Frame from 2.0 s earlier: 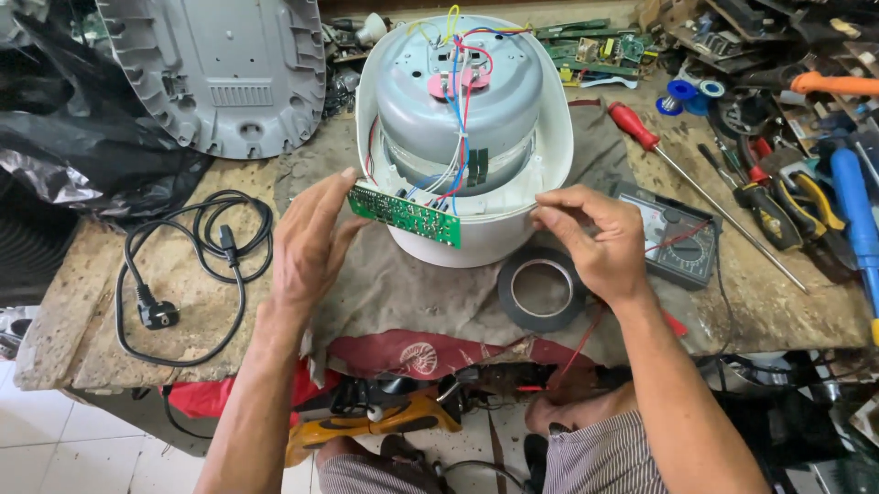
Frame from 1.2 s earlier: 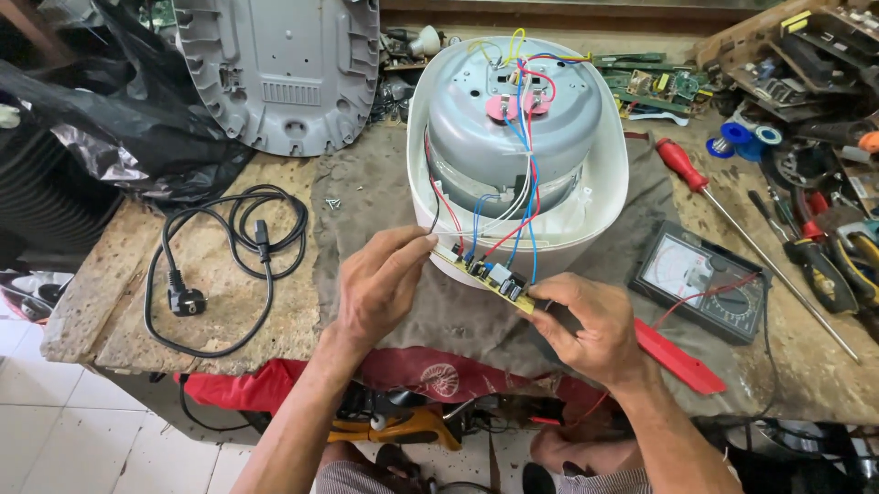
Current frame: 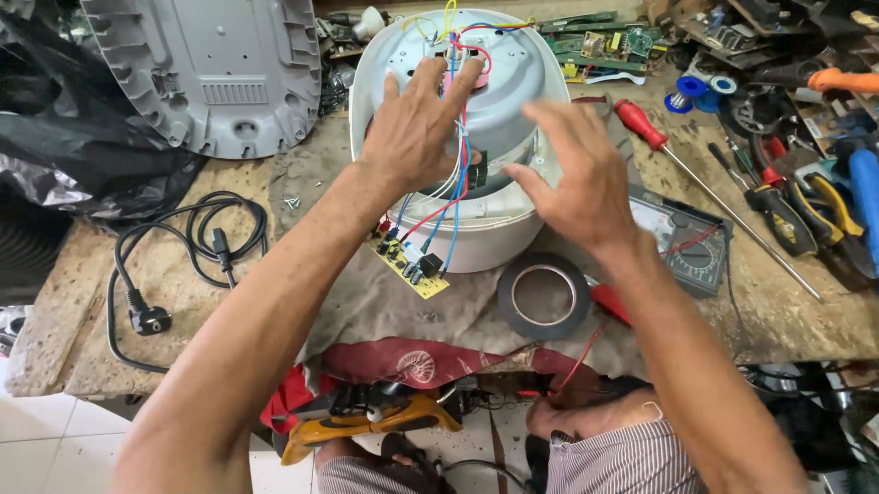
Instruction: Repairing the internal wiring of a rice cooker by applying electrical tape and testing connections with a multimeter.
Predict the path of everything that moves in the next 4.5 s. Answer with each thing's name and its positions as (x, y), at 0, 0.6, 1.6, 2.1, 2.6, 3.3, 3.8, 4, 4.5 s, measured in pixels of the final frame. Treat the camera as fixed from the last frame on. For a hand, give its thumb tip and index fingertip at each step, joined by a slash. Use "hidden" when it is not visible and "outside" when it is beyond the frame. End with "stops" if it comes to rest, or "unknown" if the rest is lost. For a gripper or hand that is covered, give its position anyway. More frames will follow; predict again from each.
black tape roll: (543, 295) (543, 295) (543, 295) (543, 295) (543, 295) (543, 295) (534, 293) (539, 303) (524, 315)
left hand: (476, 161)/(478, 62) (444, 169)/(416, 185) (420, 180)/(426, 200) (420, 180)/(425, 197) (447, 176)/(425, 176) (502, 288)/(493, 283) (556, 352)/(553, 325) (570, 371)/(563, 336) (558, 368)/(546, 331)
right hand: (504, 177)/(522, 117) (487, 180)/(505, 57) (522, 142)/(519, 62) (513, 141)/(518, 65) (506, 141)/(514, 69) (637, 237)/(632, 219) (587, 341)/(596, 303) (578, 352)/(591, 320) (574, 352)/(579, 351)

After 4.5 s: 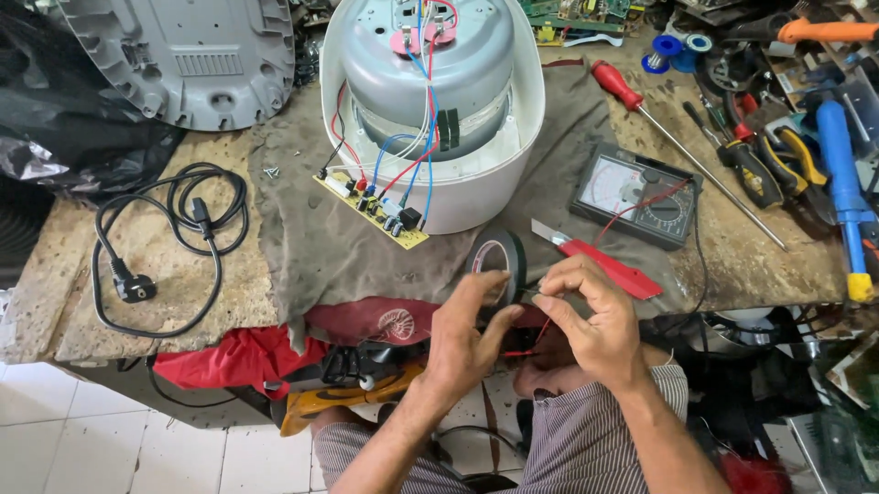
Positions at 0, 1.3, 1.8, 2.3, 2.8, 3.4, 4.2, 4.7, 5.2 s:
small wired circuit board: (371, 209) (371, 209) (371, 209) (371, 209) (371, 209) (371, 209) (371, 209) (371, 209) (315, 173)
black tape roll: (497, 269) (515, 249) (529, 245) (517, 247) (522, 248) (523, 247) (512, 262) stops
red utility knife: (602, 262) (573, 286) (565, 292) (564, 291) (563, 290) (577, 244) stops
short dark green tape strip: hidden hidden hidden hidden hidden (498, 289) (515, 260) (653, 166) (462, 142)
left hand: (523, 310)/(511, 275) (509, 270)/(519, 237) (514, 271)/(526, 255) (516, 286)/(503, 263) (523, 297)/(515, 265) (517, 271)/(518, 239) (526, 281)/(543, 239) (544, 310)/(544, 253) (442, 216)/(434, 139)
right hand: (537, 293)/(542, 292) (567, 295)/(555, 254) (556, 290)/(532, 264) (553, 298)/(517, 268) (555, 293)/(532, 246) (563, 243)/(564, 220) (536, 251)/(525, 266) (603, 170)/(601, 159) (482, 118)/(476, 124)

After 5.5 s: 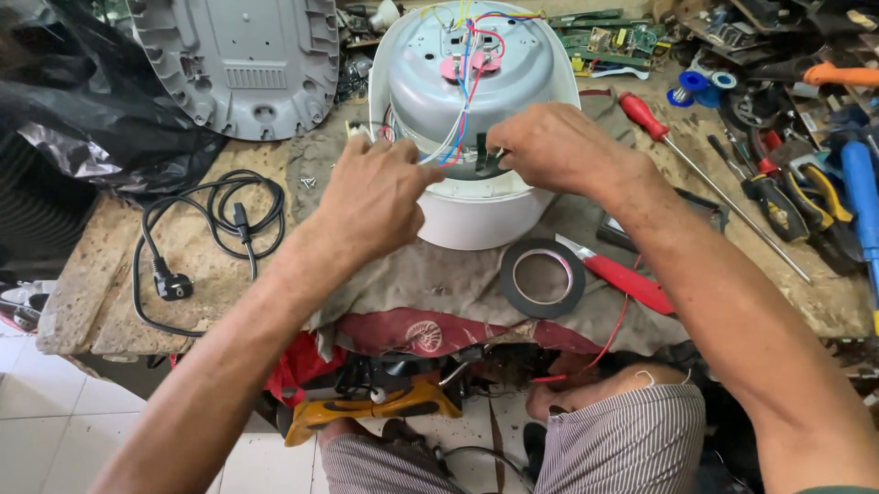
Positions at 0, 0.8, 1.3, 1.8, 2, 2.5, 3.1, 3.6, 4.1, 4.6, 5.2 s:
short dark green tape strip: (478, 170) (466, 151) hidden hidden hidden hidden (466, 139) (468, 141) (468, 148) (475, 148) (474, 153)
left hand: (407, 203)/(436, 185) (434, 163)/(432, 173) (443, 160)/(437, 162) (441, 162)/(438, 166) (444, 162)/(440, 168) (444, 161)/(441, 170) (446, 160)/(433, 162) (446, 155)/(434, 171) (448, 148)/(478, 169) (442, 140)/(467, 154) (434, 139)/(471, 151)
right hand: (505, 157)/(510, 152) (483, 143)/(487, 145) (485, 146)/(476, 141) (484, 143)/(472, 138) (481, 141)/(472, 141) (479, 141)/(472, 141) (479, 141)/(487, 145) (482, 139)/(489, 144) (483, 137)/(489, 143) (479, 114)/(480, 118) (491, 125)/(486, 104)

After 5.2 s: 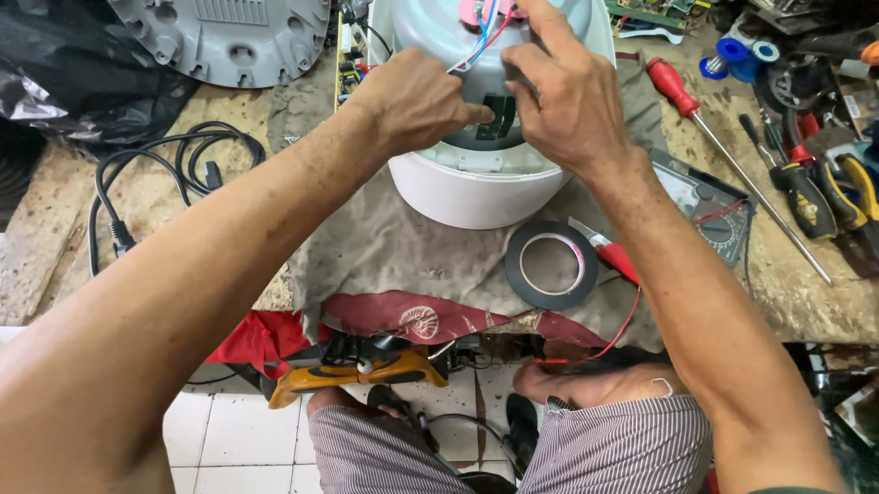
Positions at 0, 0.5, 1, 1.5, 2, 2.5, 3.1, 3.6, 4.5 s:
left hand: (441, 98)/(482, 115) (441, 100)/(480, 113) (442, 102)/(479, 117) (444, 102)/(463, 117) (440, 96)/(469, 107) (472, 98)/(489, 33) (499, 107)/(476, 53) (494, 103)/(484, 31) (477, 84)/(478, 44)
right hand: (512, 85)/(509, 59) (491, 96)/(519, 47) (500, 85)/(512, 83) (494, 82)/(502, 84) (522, 81)/(498, 64) (541, 81)/(519, 48) (538, 88)/(517, 27) (484, 135)/outside (487, 106)/outside

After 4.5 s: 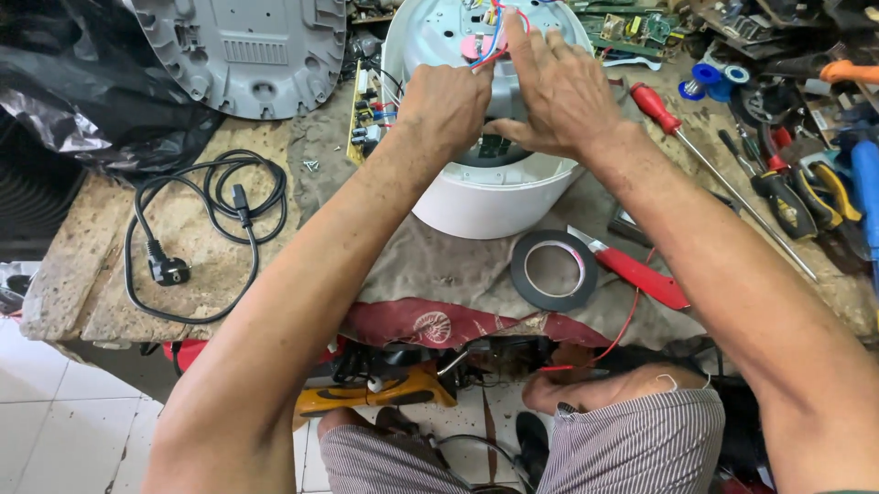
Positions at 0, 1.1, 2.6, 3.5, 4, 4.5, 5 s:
left hand: (482, 110)/(482, 77) (493, 133)/(489, 68) (497, 131)/(488, 61) (500, 122)/(487, 61) (498, 107)/(488, 60) (484, 122)/(486, 59) (480, 129)/(486, 59)
right hand: (491, 128)/(510, 14) (541, 138)/(489, 161) (567, 126)/(509, 150) (512, 129)/(532, 25) (506, 138)/(530, 6) (490, 143)/(518, 12) (490, 135)/(513, 20)

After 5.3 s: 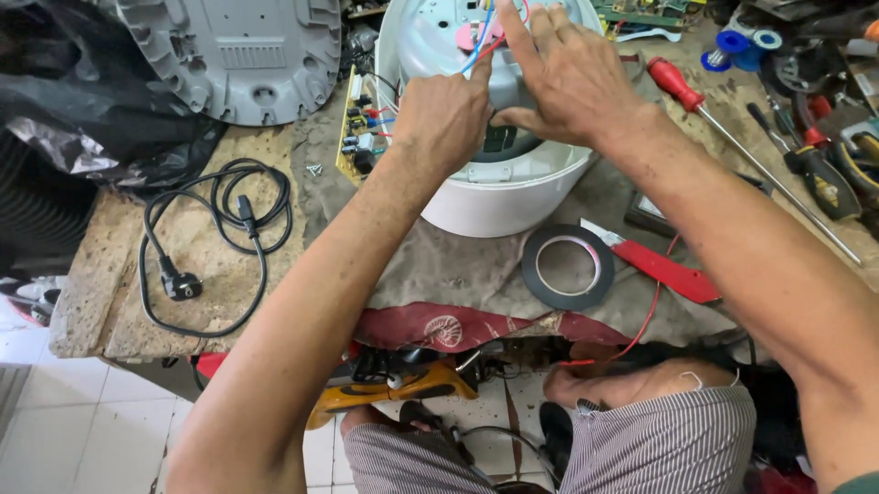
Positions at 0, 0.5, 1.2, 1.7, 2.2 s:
red utility knife: (655, 265) (655, 265) (655, 265) (650, 269) (751, 232)
left hand: (481, 117)/(478, 55) (496, 133)/(477, 54) (482, 127)/(480, 71) (467, 117)/(494, 64) (575, 321)/(583, 293)
right hand: (494, 125)/(505, 5) (533, 80)/(553, 58) (524, 147)/(564, 142) (635, 244)/(630, 207) (743, 252)/(763, 218)

